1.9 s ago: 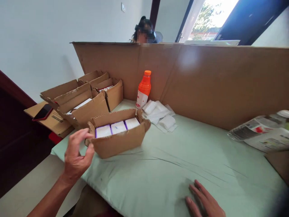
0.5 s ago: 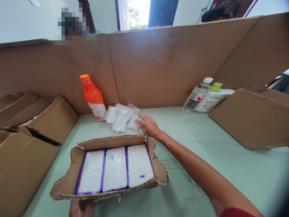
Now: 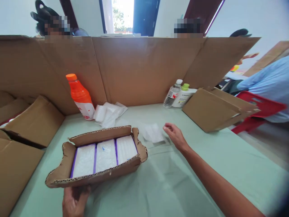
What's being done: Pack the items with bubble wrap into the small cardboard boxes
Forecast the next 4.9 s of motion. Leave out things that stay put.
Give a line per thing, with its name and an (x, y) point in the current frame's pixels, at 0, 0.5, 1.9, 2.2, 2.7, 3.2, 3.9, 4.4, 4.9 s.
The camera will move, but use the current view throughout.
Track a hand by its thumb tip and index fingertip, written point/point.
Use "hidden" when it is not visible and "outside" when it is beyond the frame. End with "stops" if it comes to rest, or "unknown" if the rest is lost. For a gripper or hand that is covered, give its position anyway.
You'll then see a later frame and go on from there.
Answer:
cardboard box with purple tissue packs: (99, 158) (102, 156) (107, 134) stops
bubble wrap strip: (152, 133) (153, 135) outside (158, 216) (114, 202) (121, 191) (116, 198) (111, 172) (106, 122)
left hand: (88, 182)/(79, 172) (90, 176)/(82, 169) outside/(148, 177) outside (82, 201)/(87, 184) (101, 205)/(107, 195) (80, 215)/(82, 203) (73, 195)/(83, 185) (82, 129)/(78, 138)
right hand: (164, 125)/(164, 124) (134, 168)/(132, 146) outside (192, 186)/(182, 178) (148, 176)/(146, 161) (149, 183)/(145, 176) (144, 185)/(144, 167) (147, 162)/(141, 157) (131, 116)/(127, 120)

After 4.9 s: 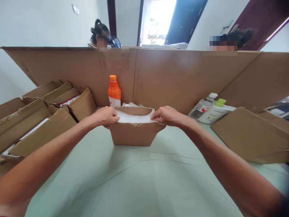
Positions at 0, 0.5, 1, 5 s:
cardboard box with white carton: (41, 134) (41, 134) (41, 134) (86, 150)
left hand: (116, 119)/(112, 124) (121, 113)/(117, 118) (107, 115)/(110, 113) (60, 169)/(73, 155)
right hand: (155, 119)/(151, 121) (154, 114)/(154, 118) (162, 115)/(158, 117) unknown

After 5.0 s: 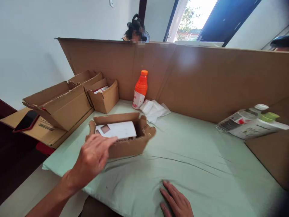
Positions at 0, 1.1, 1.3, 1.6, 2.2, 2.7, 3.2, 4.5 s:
cardboard box with white carton: (120, 136) (145, 131) (143, 133) (142, 131) (141, 130) (144, 131) (139, 123) (143, 125)
bubble wrap sheet: hidden hidden hidden (168, 107) (193, 124) (196, 133) (196, 133) (182, 179)
left hand: (105, 145)/(117, 137) (128, 141)/(124, 134) (127, 143)/(122, 136) (128, 142)/(123, 135) (128, 142)/(124, 134) (128, 141)/(125, 135) (125, 134)/(122, 130) (153, 193)/(165, 193)

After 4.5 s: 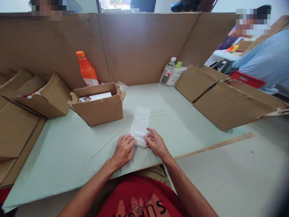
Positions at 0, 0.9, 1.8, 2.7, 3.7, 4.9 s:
bubble wrap sheet: (140, 125) (138, 133) (134, 140) (135, 141) (141, 151) (118, 85)
left hand: (131, 147)/(138, 142) (132, 146)/(135, 141) (130, 153)/(134, 145) (127, 146)/(126, 136) (135, 155)/(133, 140) (117, 129)/(119, 126)
right hand: (145, 137)/(145, 129) (146, 152)/(143, 147) (143, 152)/(139, 147) (143, 144)/(141, 140) (146, 153)/(143, 137) (119, 78)/(123, 80)

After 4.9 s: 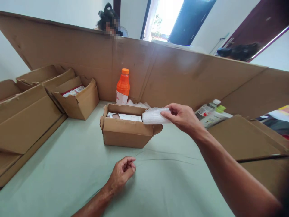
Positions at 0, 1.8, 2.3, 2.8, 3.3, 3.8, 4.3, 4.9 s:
cardboard box with white carton: (128, 127) (128, 127) (128, 127) (130, 130) (172, 172) (208, 152) (214, 141) (213, 137)
bubble wrap sheet: (155, 116) (145, 122) (145, 122) (148, 122) (208, 181) (251, 168) (246, 157) (244, 150)
left hand: (136, 168)/(136, 161) (136, 167)/(135, 161) (114, 156)/(112, 149) (116, 138)/(110, 130) (150, 177)/(143, 168) (199, 149)/(193, 134) (215, 155)/(210, 138) (220, 153)/(217, 140)

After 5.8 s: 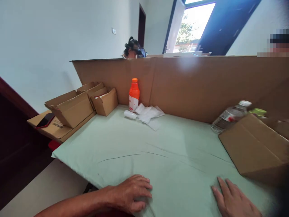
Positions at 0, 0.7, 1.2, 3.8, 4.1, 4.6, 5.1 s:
cardboard box with snack pouches: (104, 101) (106, 101) (95, 132) (121, 132) (123, 130) (123, 133) (131, 131)
clear bubble wrap sheet: hidden hidden hidden (179, 128) (175, 139) stops
small folded bubble wrap piece: hidden hidden hidden (165, 135) (178, 148) (180, 132) (148, 108)
left hand: (143, 206)/(153, 198) (105, 100)/(105, 94) (71, 141)/(53, 130) (115, 142)/(111, 138) (116, 142)/(113, 135) (116, 143)/(111, 136) (116, 144)/(113, 141)
right hand: (213, 189)/(213, 180) (147, 177)/(146, 164) (146, 171)/(145, 161) (196, 145)/(186, 141) (202, 177)/(195, 166) (186, 140)/(180, 133) (154, 130)/(151, 126)

